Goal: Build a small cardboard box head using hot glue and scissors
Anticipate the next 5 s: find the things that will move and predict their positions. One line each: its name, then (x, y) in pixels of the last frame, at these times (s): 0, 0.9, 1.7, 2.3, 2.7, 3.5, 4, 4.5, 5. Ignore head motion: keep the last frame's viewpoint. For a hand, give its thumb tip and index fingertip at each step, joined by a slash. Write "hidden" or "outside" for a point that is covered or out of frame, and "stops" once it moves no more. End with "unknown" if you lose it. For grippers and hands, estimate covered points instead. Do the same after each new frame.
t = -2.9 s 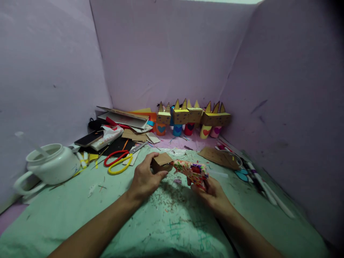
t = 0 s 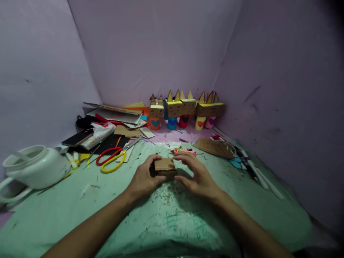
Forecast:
left hand: (164, 178)/(162, 160) (162, 176)/(166, 164) (162, 177)/(170, 166) (159, 175)/(166, 165) (160, 176)/(170, 168) (160, 174)/(167, 168) (161, 175)/(169, 168) (161, 176)/(168, 169) (163, 174)/(165, 172)
right hand: (175, 175)/(173, 159) (168, 174)/(168, 169) (169, 176)/(172, 170) (169, 176)/(172, 171) (169, 176)/(173, 171) (175, 173)/(173, 170) stops

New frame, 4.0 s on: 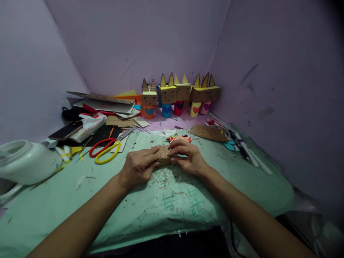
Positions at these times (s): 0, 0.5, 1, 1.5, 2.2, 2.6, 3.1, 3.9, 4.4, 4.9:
left hand: (156, 162)/(164, 155) (157, 163)/(163, 156) (158, 161)/(160, 158) (158, 162)/(160, 160) (158, 161)/(161, 160) (158, 162)/(160, 160) (158, 161)/(161, 160) (159, 162)/(162, 160) (160, 161)/(161, 160) (161, 161)/(158, 160)

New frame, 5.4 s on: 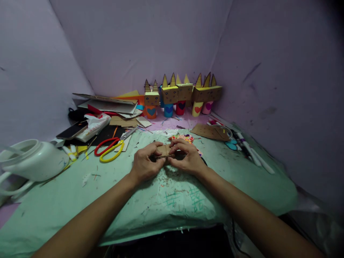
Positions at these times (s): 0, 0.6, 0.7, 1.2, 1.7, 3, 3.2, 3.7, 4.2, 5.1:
small cardboard box: (164, 153) (165, 153) (165, 153) (165, 152) (163, 152) (172, 157) (169, 157) (165, 158) stops
left hand: (164, 159)/(160, 158) (164, 158)/(160, 158) (164, 158)/(160, 158) (164, 158)/(161, 158) (163, 161)/(160, 141) (167, 161)/(174, 151) (168, 164)/(172, 148) (161, 166)/(172, 152) (158, 166)/(171, 154) (157, 165)/(170, 153)
right hand: (169, 159)/(170, 155) (170, 159)/(167, 149) (169, 159)/(166, 148) (168, 160)/(164, 141) (168, 160)/(166, 146) (177, 144)/(172, 141) (167, 168)/(164, 143) (172, 165)/(163, 150) stops

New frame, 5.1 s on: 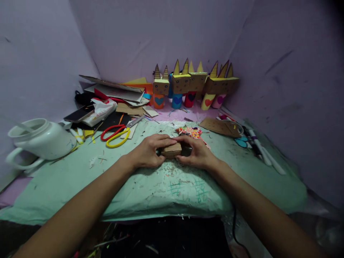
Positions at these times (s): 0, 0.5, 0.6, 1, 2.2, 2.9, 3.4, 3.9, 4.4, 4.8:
small cardboard box: (172, 150) (172, 150) (172, 150) (171, 151) (174, 148) (172, 147) (176, 149) (178, 153) (180, 148) (176, 146)
left hand: (162, 155)/(178, 144) (163, 155)/(178, 144) (163, 156)/(178, 144) (160, 156)/(176, 146) (167, 145)/(175, 144) (175, 157)/(173, 140) (175, 157)/(175, 138) (166, 161)/(177, 139) (177, 165)/(174, 130) (173, 159)/(171, 137)
right hand: (179, 156)/(172, 141) (178, 157)/(172, 141) (178, 157)/(171, 142) (177, 158)/(170, 140) (181, 154)/(173, 131) (174, 158)/(174, 136) (174, 163)/(182, 127) (183, 163)/(177, 141) (177, 157)/(180, 138) (176, 156)/(179, 135)

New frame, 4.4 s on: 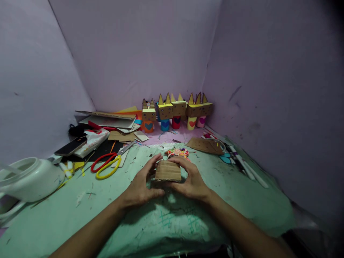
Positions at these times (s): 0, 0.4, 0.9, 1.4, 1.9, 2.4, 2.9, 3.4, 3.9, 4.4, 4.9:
small cardboard box: (167, 173) (164, 172) (164, 173) (164, 172) (164, 174) (162, 175) (160, 175) (164, 174) (151, 163) (147, 160) (147, 161)
colorful patterned hot glue gun: (180, 153) (180, 153) (180, 153) (180, 153) (180, 153) (180, 153) (180, 153) (180, 153) (180, 153) (184, 150) (173, 161)
left hand: (165, 193)/(161, 156) (162, 187)/(159, 163) (154, 185)/(161, 171) (162, 183)/(160, 162) (160, 185)/(161, 162) (157, 184)/(159, 167) (160, 177)/(156, 161) (161, 180)/(158, 162) (152, 166)/(145, 153) (148, 164)/(138, 148) (150, 167)/(143, 152)
right hand: (165, 184)/(166, 164) (165, 183)/(166, 160) (169, 187)/(164, 154) (162, 188)/(163, 157) (164, 190)/(164, 162) (166, 189)/(166, 165) (164, 191)/(164, 162) (165, 175)/(167, 156) (181, 154)/(184, 150) (181, 161)/(185, 161) (172, 173)/(171, 172)

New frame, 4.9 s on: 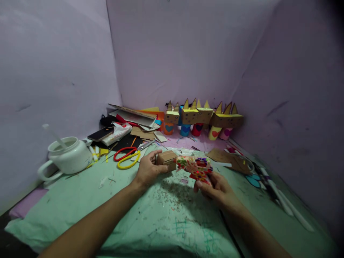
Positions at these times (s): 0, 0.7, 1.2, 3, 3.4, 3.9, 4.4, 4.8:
left hand: (170, 168)/(163, 152) (177, 168)/(165, 152) (178, 169)/(166, 152) (174, 170)/(164, 152) (172, 169)/(164, 152) stops
right hand: (195, 180)/(192, 179) (192, 184)/(189, 182) (191, 187)/(191, 186) (196, 183)/(196, 185) (196, 182)/(193, 180) (198, 178)/(196, 176) (197, 178)/(193, 174) (197, 180)/(194, 180)

